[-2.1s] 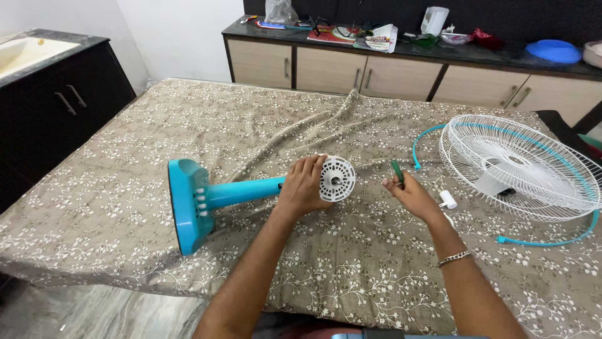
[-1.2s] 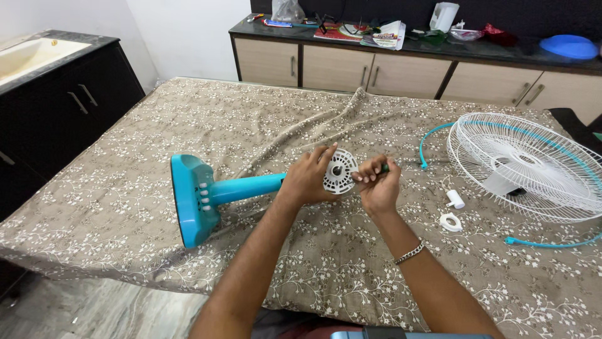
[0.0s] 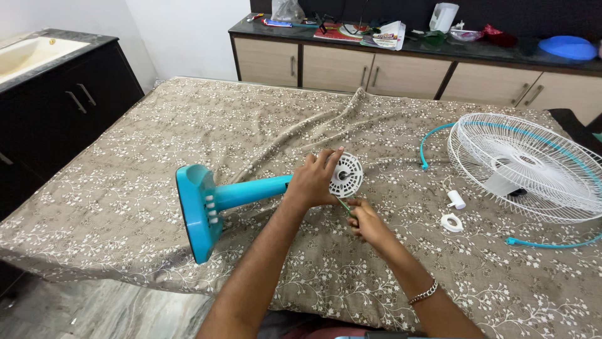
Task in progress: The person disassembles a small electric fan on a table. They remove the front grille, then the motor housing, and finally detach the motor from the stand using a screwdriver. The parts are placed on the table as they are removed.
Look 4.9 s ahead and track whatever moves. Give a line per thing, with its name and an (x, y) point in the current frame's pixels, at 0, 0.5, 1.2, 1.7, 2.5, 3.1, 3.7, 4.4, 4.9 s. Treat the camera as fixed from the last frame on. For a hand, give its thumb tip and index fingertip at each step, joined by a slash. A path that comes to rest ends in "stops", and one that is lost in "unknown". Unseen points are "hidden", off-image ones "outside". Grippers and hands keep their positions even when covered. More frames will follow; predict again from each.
green-handled screwdriver: (348, 209) (362, 203) (356, 209) (354, 213) (352, 205) (355, 215) (348, 205) (355, 206) (361, 206)
left hand: (341, 206)/(340, 148) (343, 200)/(341, 146) (348, 208)/(344, 154) (344, 209)/(349, 164) (342, 202)/(340, 153) (340, 202)/(344, 159) (340, 199)/(344, 158) (338, 195)/(340, 155) (342, 200)/(345, 157)
right hand: (356, 210)/(346, 208) (357, 201)/(355, 198) (356, 207)/(346, 209) (354, 207)/(349, 212) (346, 196)/(340, 201) (350, 200)/(341, 201) (349, 195)/(341, 203) (346, 198)/(347, 200) (356, 195)/(347, 197)

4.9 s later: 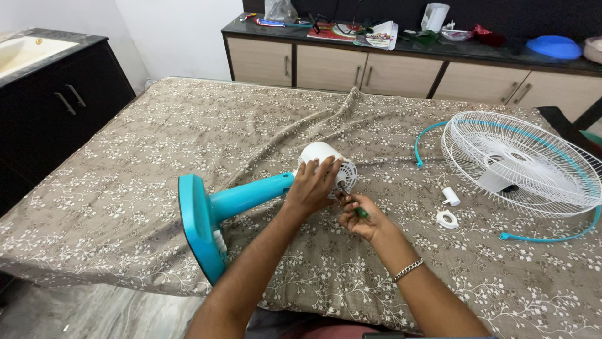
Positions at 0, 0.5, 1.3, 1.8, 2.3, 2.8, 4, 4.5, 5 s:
green-handled screwdriver: (356, 206) (348, 215) (355, 214) (353, 210) (349, 218) (350, 220) (345, 208) (344, 217) (347, 216)
left hand: (336, 200)/(339, 158) (336, 202)/(340, 161) (344, 203)/(334, 153) (341, 206)/(327, 152) (339, 207)/(334, 158) stops
right hand: (350, 195)/(341, 197) (341, 197)/(340, 207) (354, 198)/(342, 202) (351, 196)/(346, 203) (345, 200)/(341, 205) (346, 203)/(344, 206) (338, 205)/(333, 217) (341, 198)/(336, 201) (339, 196)/(336, 202)

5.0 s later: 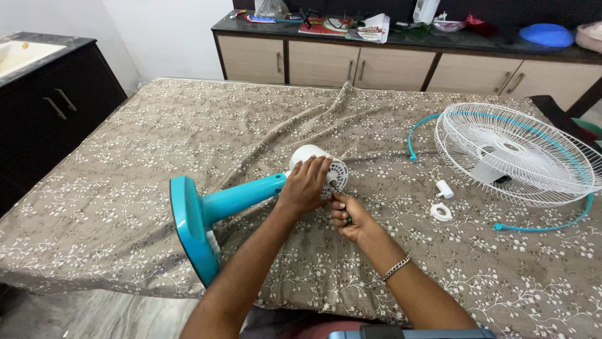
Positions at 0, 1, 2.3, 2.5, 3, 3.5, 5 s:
green-handled screwdriver: (344, 213) (346, 213) (346, 217) (346, 218) (338, 208) (337, 205) (354, 191)
round white perforated motor cover: (330, 178) (330, 180) (332, 180) (332, 181) (333, 181) (331, 179) (325, 191)
left hand: (330, 197)/(328, 155) (330, 206)/(327, 158) (330, 204)/(329, 161) (331, 199)/(331, 160) (334, 202)/(331, 162) (329, 189)/(330, 157) (316, 213)/(330, 176)
right hand: (336, 193)/(333, 199) (339, 196)/(337, 202) (338, 197)/(334, 212) (341, 203)/(333, 203) (339, 203)/(331, 208) (334, 203)/(334, 209) (339, 193)/(343, 194)

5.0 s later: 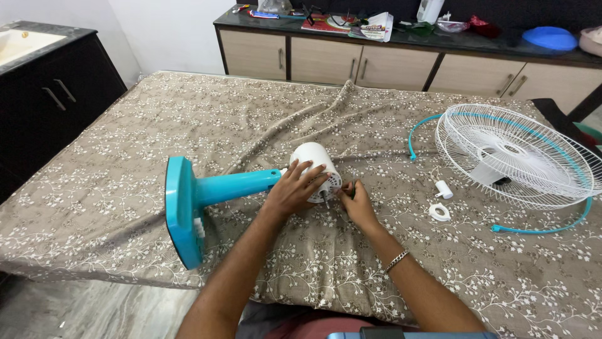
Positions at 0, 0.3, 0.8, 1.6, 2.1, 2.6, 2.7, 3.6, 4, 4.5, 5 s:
green-handled screwdriver: (353, 189) (353, 184) (369, 183) (365, 154) (347, 153) (342, 158) (342, 161) (360, 184) (348, 201) (349, 197) (349, 187)
round white perforated motor cover: (324, 188) (323, 191) (322, 190) (321, 190) (322, 188) (321, 187) (322, 187) (325, 201) (322, 199) (319, 196) (322, 185)
left hand: (314, 210)/(329, 174) (312, 212)/(325, 170) (310, 195)/(314, 174) (321, 188)/(323, 167) (326, 186)/(324, 161) (329, 191)/(324, 157) (329, 194)/(323, 157) (317, 208)/(317, 199) (302, 193)/(305, 184) (296, 193)/(311, 170) (296, 184)/(306, 160)
right hand: (337, 191)/(342, 192) (338, 188)/(342, 186) (364, 190)/(367, 171) (387, 134)/(376, 141) (352, 138)/(351, 144) (352, 137)/(345, 155) (351, 142)/(347, 160) (346, 184)/(344, 185) (336, 208)/(337, 196) (337, 197)/(339, 191) (338, 184)/(342, 186)

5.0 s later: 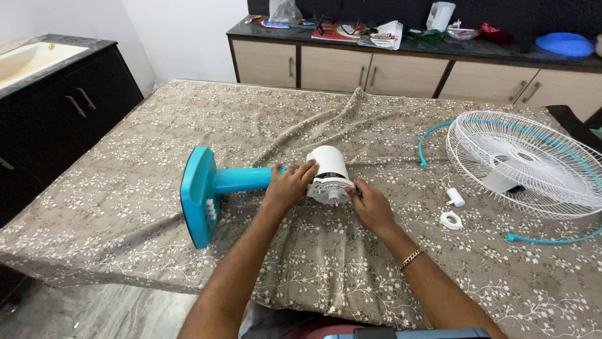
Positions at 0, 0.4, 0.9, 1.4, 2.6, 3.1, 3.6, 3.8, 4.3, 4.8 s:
green-handled screwdriver: (358, 193) (359, 193) (365, 195) (389, 190) (356, 202) (367, 201) (342, 233) (341, 232) (403, 197) (432, 195)
round white perforated motor cover: (331, 190) (337, 185) (339, 194) (361, 184) (341, 194) (335, 188) (339, 195) stops
left hand: (305, 189)/(316, 166) (308, 186)/(316, 158) (305, 181)/(316, 159) (304, 190)/(316, 161) (333, 208)/(332, 203) (329, 200)/(328, 196) (328, 201)/(326, 193) stops
right hand: (347, 189)/(351, 192) (346, 187)/(352, 190) (350, 192)/(351, 190) (373, 184)/(373, 181) (345, 203)/(352, 187) (351, 200)/(357, 202) (335, 245)/(337, 232) (338, 241)/(339, 234) (399, 203)/(397, 202) (424, 200)/(428, 195)

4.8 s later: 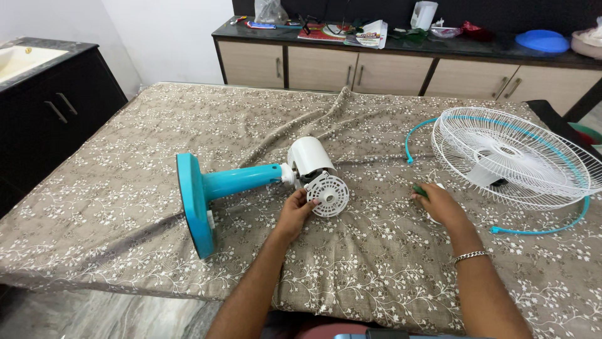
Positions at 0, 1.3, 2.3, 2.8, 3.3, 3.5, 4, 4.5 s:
green-handled screwdriver: (420, 191) (409, 177) (497, 147) (386, 193) (384, 196) stops
round white perforated motor cover: (328, 196) (378, 162) (480, 157) (498, 159) stops
left hand: (317, 200)/(316, 192) (316, 197)/(314, 187) (280, 189)/(281, 189) (275, 175)/(285, 179) (276, 164)/(287, 170) (274, 162)/(287, 167) (277, 166)/(288, 174) (266, 167)/(282, 175)
right hand: (412, 196)/(416, 191) (396, 182)/(395, 175) (481, 141)/(488, 154) (384, 195)/(380, 190) (379, 199)/(377, 195) (376, 199)/(377, 193) (355, 179)/(366, 164) (330, 173)/(341, 161)

